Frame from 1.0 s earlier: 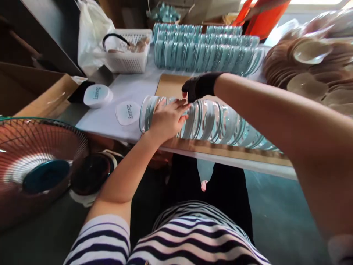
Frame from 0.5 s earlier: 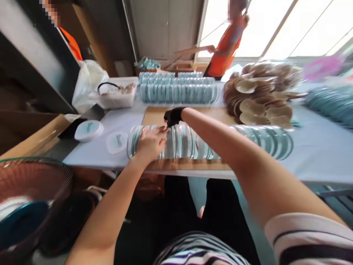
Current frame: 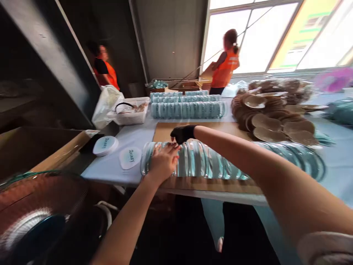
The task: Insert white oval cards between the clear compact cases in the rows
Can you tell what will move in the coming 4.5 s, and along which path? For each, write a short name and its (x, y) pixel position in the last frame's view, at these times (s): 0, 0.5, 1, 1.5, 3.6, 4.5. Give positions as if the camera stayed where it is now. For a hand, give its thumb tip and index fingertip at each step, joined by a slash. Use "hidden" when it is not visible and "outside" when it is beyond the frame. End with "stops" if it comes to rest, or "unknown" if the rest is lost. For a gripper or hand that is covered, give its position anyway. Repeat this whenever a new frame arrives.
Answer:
left hand: (176, 156)/(182, 148) (175, 155)/(179, 145) (191, 156)/(192, 143) (197, 157)/(195, 146) (202, 154)/(200, 146) (227, 161)/(221, 146)
right hand: (179, 142)/(173, 141) (182, 158)/(179, 157) (198, 145)/(196, 143) (193, 140)/(188, 143) (215, 145)/(210, 142) unknown

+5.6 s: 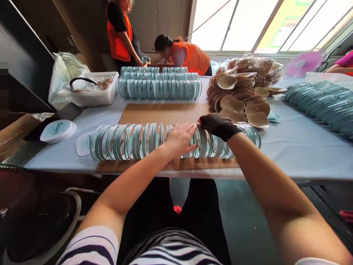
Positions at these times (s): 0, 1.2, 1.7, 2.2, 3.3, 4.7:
left hand: (198, 145)/(196, 128) (216, 144)/(214, 129) unknown
right hand: (202, 127)/(200, 125) (225, 122)/(230, 125) unknown

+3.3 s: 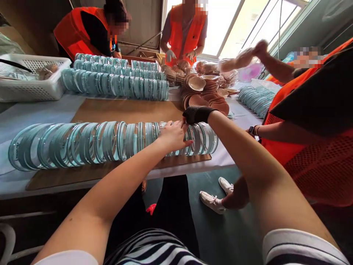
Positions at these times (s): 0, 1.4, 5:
left hand: (192, 141)/(188, 125) (199, 145)/(201, 128) outside
right hand: (188, 120)/(187, 120) (202, 115)/(203, 119) unknown

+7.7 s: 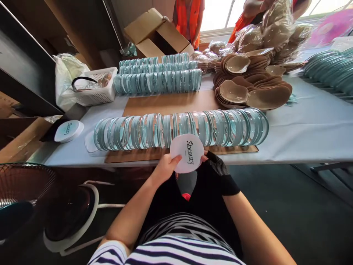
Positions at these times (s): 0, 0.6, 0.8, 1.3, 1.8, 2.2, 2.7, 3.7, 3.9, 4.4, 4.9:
stack of white oval cards: (186, 153) (196, 147) (218, 104) (253, 89) (255, 89) (254, 90) (258, 94) (271, 112) (241, 80) (238, 88) (240, 88)
white oval card: hidden (251, 142) (306, 141) (275, 138) (258, 128) hidden hidden hidden hidden hidden hidden
white oval card: hidden hidden hidden hidden hidden hidden hidden (294, 114) (303, 148) (241, 132) hidden
left hand: (185, 159)/(189, 160) (195, 150)/(194, 148) (217, 112)/(210, 106) (246, 91)/(246, 87) (250, 92)/(249, 89) (250, 93)/(251, 90) (253, 99)/(252, 99) (265, 113)/(260, 114) (241, 89)/(239, 86) (237, 90)/(232, 85) (237, 91)/(235, 85)

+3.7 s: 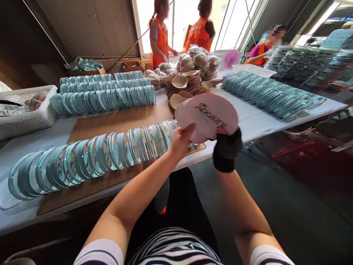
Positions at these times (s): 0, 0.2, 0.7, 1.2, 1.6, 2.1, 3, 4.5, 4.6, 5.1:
stack of white oval cards: (197, 118) (176, 96) (178, 101) (179, 101) (180, 100) (181, 99) (160, 104) (160, 104) (160, 106) (137, 98)
white oval card: (213, 116) (224, 139) (189, 135) hidden hidden hidden hidden hidden hidden hidden
left hand: (193, 119)/(193, 119) (177, 102)/(176, 100) (177, 102)/(174, 98) (178, 103)/(175, 99) (178, 103)/(176, 99) (180, 102)/(179, 101) (158, 105)/(154, 102) (161, 107)/(159, 106) (160, 108)/(159, 108) (139, 101)/(137, 98)
right hand: (220, 128)/(223, 125) (234, 147)/(237, 146) (194, 140)/(197, 136) (190, 135)/(191, 137) (187, 136)/(187, 141) (195, 122)/(196, 120) (191, 149)/(191, 143) (186, 116)/(189, 105) (178, 115)/(183, 99) (194, 143)/(201, 135)

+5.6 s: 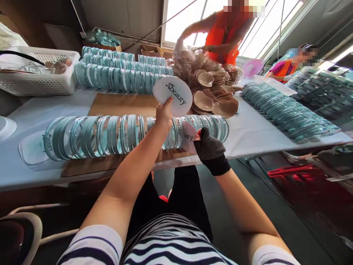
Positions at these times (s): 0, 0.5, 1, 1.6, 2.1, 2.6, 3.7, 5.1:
stack of white oval cards: (173, 95) (173, 95) (176, 96) (160, 92) (157, 94) (157, 95) (148, 93) (136, 91)
white oval card: hidden hidden hidden (199, 128) (170, 131) (172, 133) hidden hidden
left hand: (174, 94)/(170, 92) (172, 93)/(168, 91) (177, 96)/(173, 96) (163, 91)/(159, 89) (156, 92)/(152, 89) (154, 92)/(152, 90) (157, 100)/(157, 98) (130, 91)/(128, 87)
right hand: (195, 134)/(196, 132) (186, 137)/(186, 139) (198, 118)/(196, 114) (208, 137)/(209, 126) (175, 135)/(175, 125) (175, 131)/(176, 134) (166, 113)/(166, 96) (155, 143)/(156, 144)

